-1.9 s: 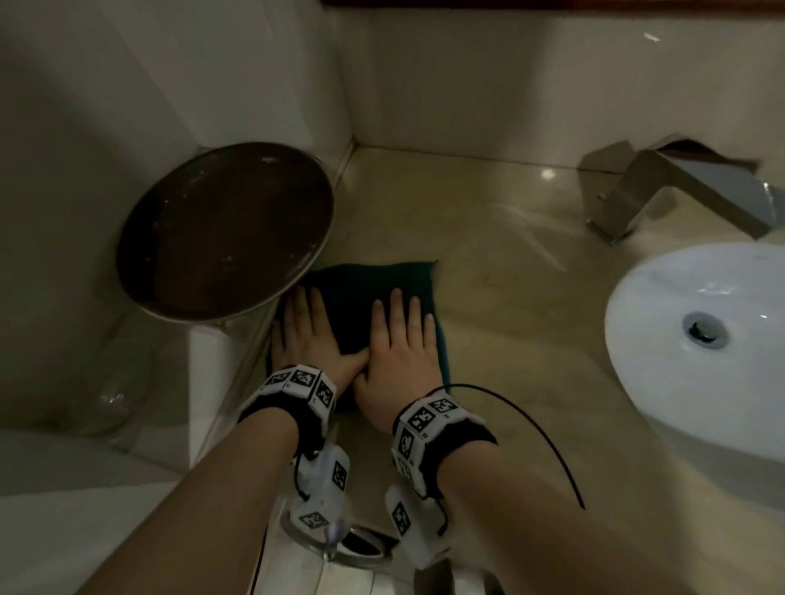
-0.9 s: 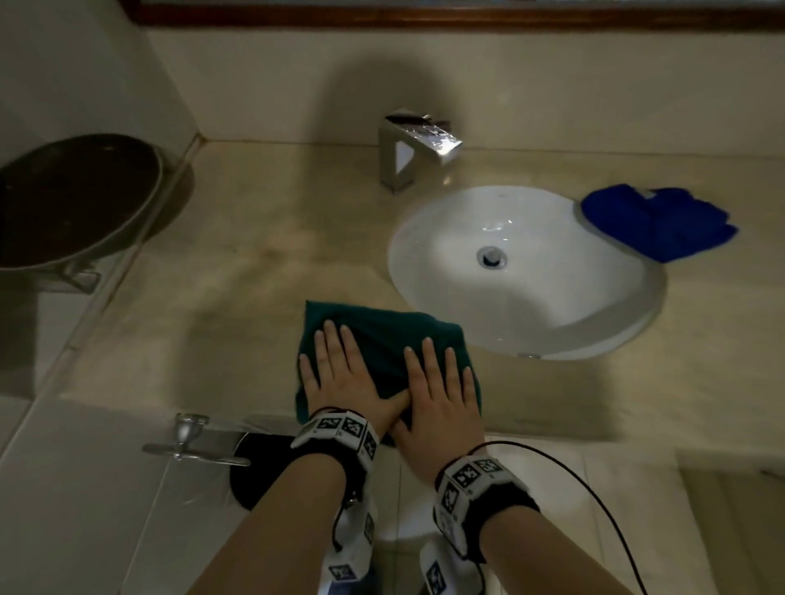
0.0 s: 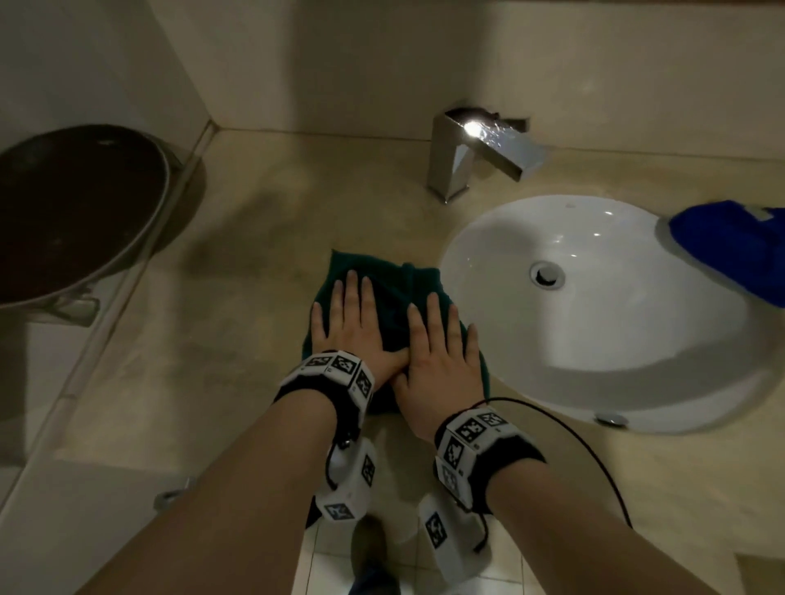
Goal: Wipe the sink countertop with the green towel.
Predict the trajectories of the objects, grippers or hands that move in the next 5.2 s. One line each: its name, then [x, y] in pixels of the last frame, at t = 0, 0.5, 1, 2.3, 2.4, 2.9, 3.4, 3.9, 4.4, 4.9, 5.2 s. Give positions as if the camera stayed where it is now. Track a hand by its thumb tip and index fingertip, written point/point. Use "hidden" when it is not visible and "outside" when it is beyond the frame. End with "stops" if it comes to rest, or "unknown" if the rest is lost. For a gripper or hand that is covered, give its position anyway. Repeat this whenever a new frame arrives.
green towel: [390, 313] [399, 223] [450, 223] [497, 154] [493, 157] [578, 165] [529, 87] [490, 128] [506, 142] [481, 121] [549, 190]
left hand: [419, 337]/[363, 275] [427, 257]/[376, 192] [489, 246]/[440, 195] [465, 238]/[422, 172] [464, 241]/[426, 168] [463, 240]/[416, 183] [463, 240]/[416, 182] [463, 238]/[416, 185] [467, 248]/[412, 192] [461, 233]/[418, 190] [476, 245]/[417, 189]
right hand: [397, 363]/[414, 301] [399, 267]/[425, 217] [483, 254]/[470, 231] [472, 207]/[467, 183] [471, 213]/[466, 181] [571, 212]/[559, 170] [528, 55]/[503, 27] [518, 194]/[476, 147] [528, 215]/[496, 159] [500, 169]/[466, 140] [556, 167]/[547, 128]

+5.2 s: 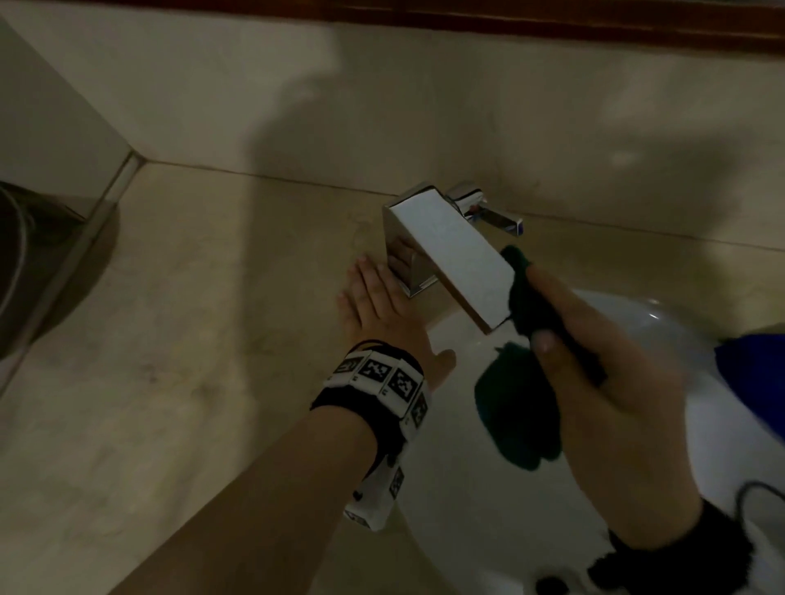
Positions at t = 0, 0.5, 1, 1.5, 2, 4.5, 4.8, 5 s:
green towel: [525, 374] [540, 362] [473, 242] [463, 230] [421, 187] [447, 328] [377, 314] [370, 311]
left hand: [448, 344]/[376, 267] [455, 344]/[376, 263] [457, 335]/[376, 262] [457, 343]/[377, 264] [438, 323]/[376, 262] [369, 300]/[385, 288] [351, 307]/[356, 283] [356, 321]/[365, 290]
right hand: [541, 336]/[535, 270] [551, 299]/[533, 262] [491, 311]/[447, 253] [463, 186]/[429, 176] [425, 172]/[415, 111] [460, 303]/[469, 308] [365, 356]/[360, 312] [367, 339]/[357, 308]

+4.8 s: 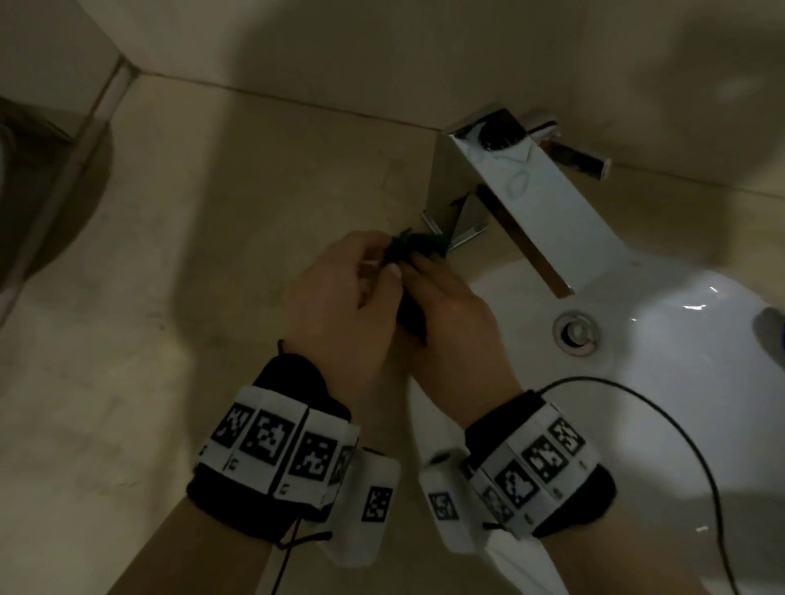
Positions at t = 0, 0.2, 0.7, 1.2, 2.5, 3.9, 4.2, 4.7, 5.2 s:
green towel: [412, 267] [406, 264] [499, 262] [408, 287] [309, 217] [168, 91] [247, 103] [364, 163] [377, 324]
left hand: [389, 258]/[393, 230] [394, 275]/[403, 239] [478, 346]/[482, 287] [417, 356]/[390, 258] [305, 271]/[294, 204] [190, 130]/[146, 83] [266, 128]/[234, 81] [357, 211]/[351, 152] [388, 392]/[365, 311]
right hand: [397, 314]/[393, 264] [401, 295]/[389, 259] [507, 271]/[500, 251] [412, 333]/[410, 263] [293, 276]/[303, 216] [174, 122]/[165, 79] [267, 138]/[259, 99] [361, 233]/[377, 167] [391, 421]/[387, 330]

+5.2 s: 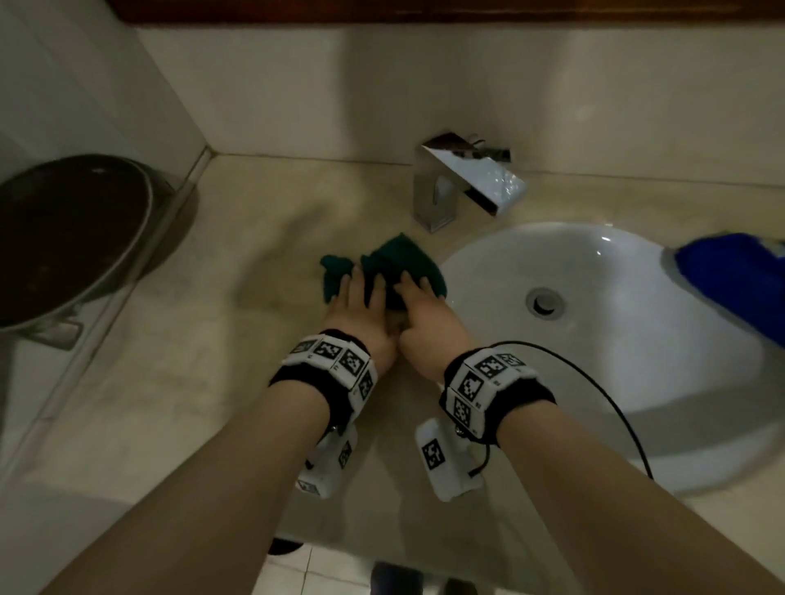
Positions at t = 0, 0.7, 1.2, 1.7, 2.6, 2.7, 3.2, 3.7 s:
green towel: [388, 272] [300, 458] [23, 508] [114, 526] outside outside outside outside
left hand: [400, 324]/[379, 271] [340, 478]/[328, 399] [136, 525]/[127, 438] [205, 505]/[184, 428] outside outside outside outside
right hand: [404, 334]/[395, 277] [327, 486]/[326, 392] [98, 537]/[123, 435] [164, 529]/[186, 448] outside outside outside outside

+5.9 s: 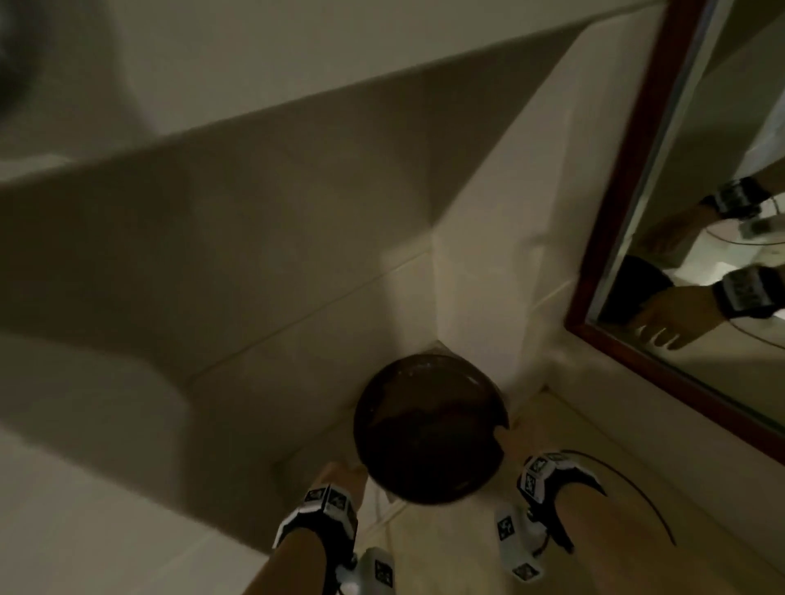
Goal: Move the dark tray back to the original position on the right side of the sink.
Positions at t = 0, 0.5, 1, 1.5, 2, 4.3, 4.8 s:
dark round tray: [430, 428] [429, 430] [444, 462] outside hidden hidden hidden
right hand: [494, 428]/[503, 446] [503, 408]/[507, 413] [543, 442]/[556, 463] outside unknown

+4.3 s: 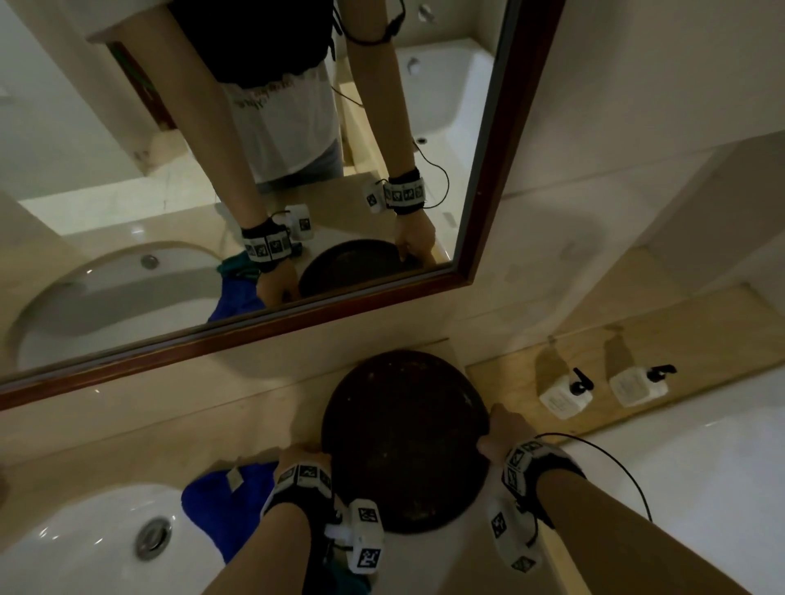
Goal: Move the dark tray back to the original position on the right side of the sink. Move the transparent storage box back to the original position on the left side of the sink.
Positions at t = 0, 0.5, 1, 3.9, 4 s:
dark round tray: [406, 440] [408, 439] [390, 490] hidden hidden
right hand: [482, 436]/[486, 431] [495, 435]/[503, 432] [404, 433]/[403, 459] unknown

